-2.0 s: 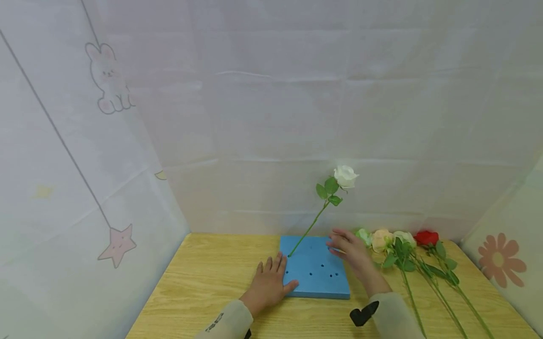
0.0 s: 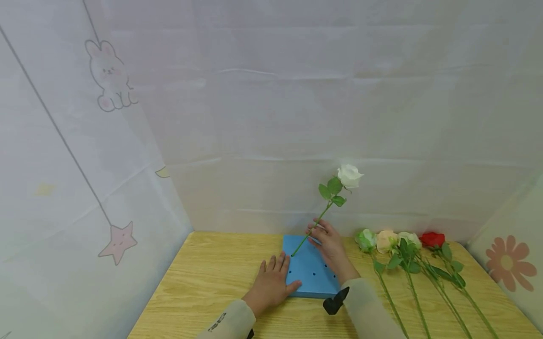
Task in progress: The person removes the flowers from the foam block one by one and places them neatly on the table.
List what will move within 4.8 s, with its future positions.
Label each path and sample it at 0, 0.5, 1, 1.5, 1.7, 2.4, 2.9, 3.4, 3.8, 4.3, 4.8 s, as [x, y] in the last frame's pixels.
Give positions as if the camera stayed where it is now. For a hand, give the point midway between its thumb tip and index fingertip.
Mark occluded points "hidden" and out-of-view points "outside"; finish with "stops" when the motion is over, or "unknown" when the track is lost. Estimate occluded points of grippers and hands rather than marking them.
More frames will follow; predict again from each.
white rose with green stem: [326, 209] [325, 207] [322, 206] [324, 208] [324, 211] [334, 224] [347, 230] [359, 240] [367, 250] [371, 260] [373, 269]
right hand: [306, 224] [303, 222] [302, 221] [306, 224] [308, 227] [319, 242] [334, 251] [348, 262] [357, 269] [361, 278] [363, 287]

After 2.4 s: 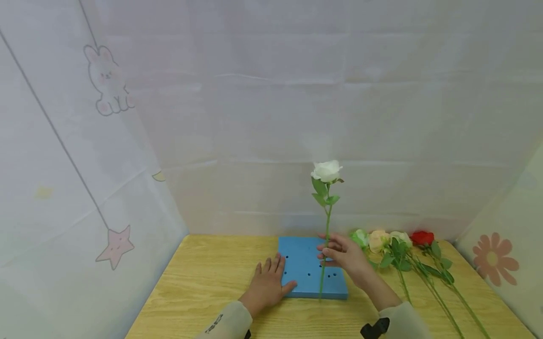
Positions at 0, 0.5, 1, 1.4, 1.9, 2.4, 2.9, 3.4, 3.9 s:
white rose with green stem: [327, 224] [340, 230] [352, 239] [359, 249] [363, 258] [365, 267] [362, 273] [361, 276] [359, 276]
right hand: [313, 242] [328, 250] [341, 261] [351, 267] [354, 276] [357, 285] [356, 293] stops

